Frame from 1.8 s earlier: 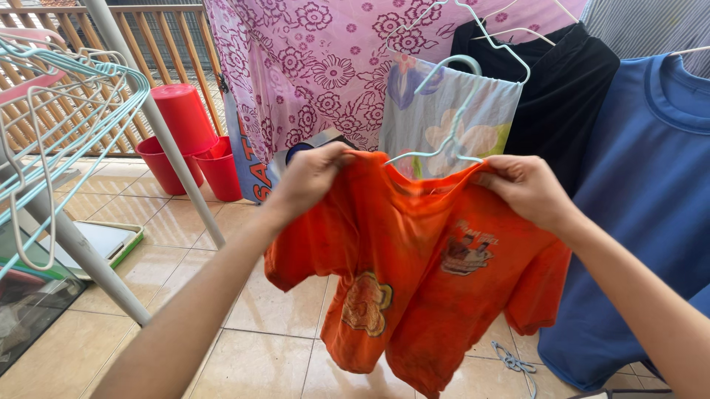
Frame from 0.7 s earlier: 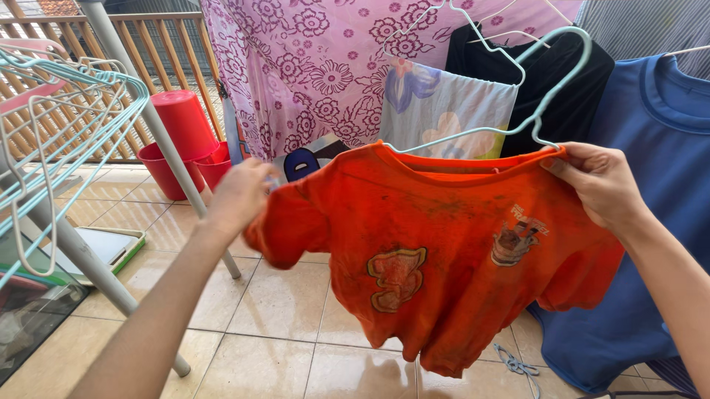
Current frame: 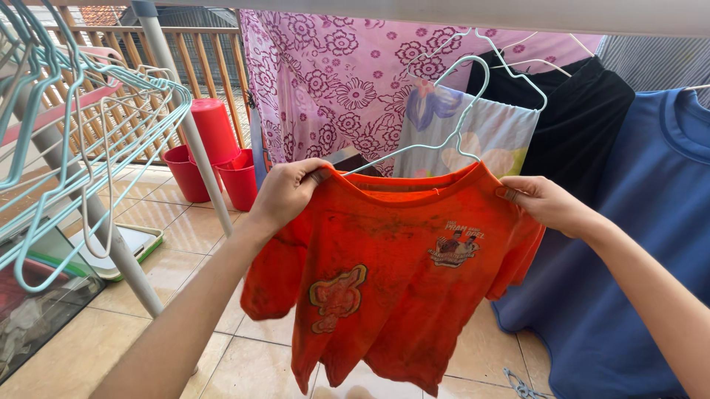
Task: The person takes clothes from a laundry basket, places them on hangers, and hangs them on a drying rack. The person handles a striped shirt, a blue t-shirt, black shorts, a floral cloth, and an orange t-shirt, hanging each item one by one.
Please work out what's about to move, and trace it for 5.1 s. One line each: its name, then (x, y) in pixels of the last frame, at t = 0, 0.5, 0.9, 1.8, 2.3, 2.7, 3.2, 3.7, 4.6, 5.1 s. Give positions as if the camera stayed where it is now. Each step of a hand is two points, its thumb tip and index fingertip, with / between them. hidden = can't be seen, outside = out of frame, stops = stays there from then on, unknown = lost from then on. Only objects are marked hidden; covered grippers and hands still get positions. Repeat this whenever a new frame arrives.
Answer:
orange t-shirt: (388, 266) (401, 259) (403, 269) (423, 252) (424, 241) (395, 204) (391, 175) (389, 155) (397, 158) (406, 141)
light blue wire hanger: (456, 135) (407, 126) (426, 105) (444, 101) (432, 89) (386, 76) (378, 45) (360, 49) (392, 34) (403, 40)
left hand: (325, 173)/(333, 165) (333, 174)/(332, 170) (318, 174)/(326, 155) (307, 168)/(321, 161) (309, 158)/(316, 149) (304, 124)/(307, 119) (333, 123)/(326, 102) (345, 125)/(333, 101) (380, 139)/(373, 111) (404, 141)/(399, 111)
right hand: (502, 192)/(488, 190) (507, 177)/(496, 173) (517, 166)/(504, 162) (539, 167)/(525, 164) (525, 158)/(517, 156) (469, 138)/(459, 142) (446, 90)/(442, 93) (416, 78)/(415, 82) (427, 77)/(428, 81) (432, 99)/(440, 84)

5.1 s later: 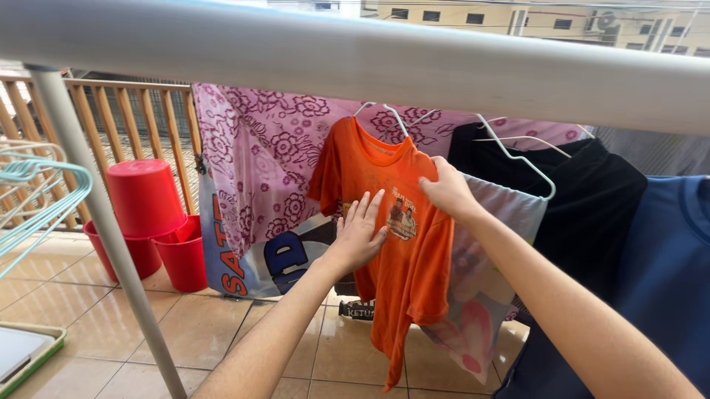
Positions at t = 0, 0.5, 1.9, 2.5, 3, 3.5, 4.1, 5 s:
orange t-shirt: (388, 227) (422, 237) stops
light blue wire hanger: (385, 107) (415, 104) stops
left hand: (386, 230)/(380, 192) (570, 398)/(572, 352) outside outside outside outside outside outside
right hand: (421, 177)/(429, 158) (597, 380)/(603, 331) outside outside outside unknown

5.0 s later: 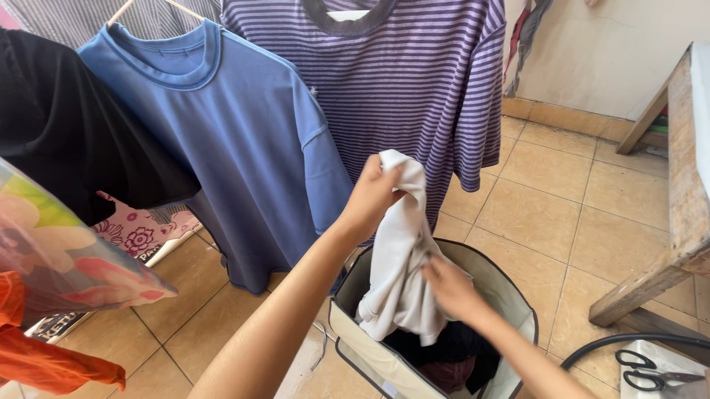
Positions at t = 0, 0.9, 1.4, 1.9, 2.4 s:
off-white t-shirt: (399, 255) (192, 334) outside outside outside
left hand: (403, 170)/(403, 163) (153, 178)/(164, 160) outside/(91, 367) outside unknown
right hand: (419, 265)/(416, 254) (185, 208)/(170, 157) (51, 309)/(30, 328) (67, 277)/(40, 290) outside

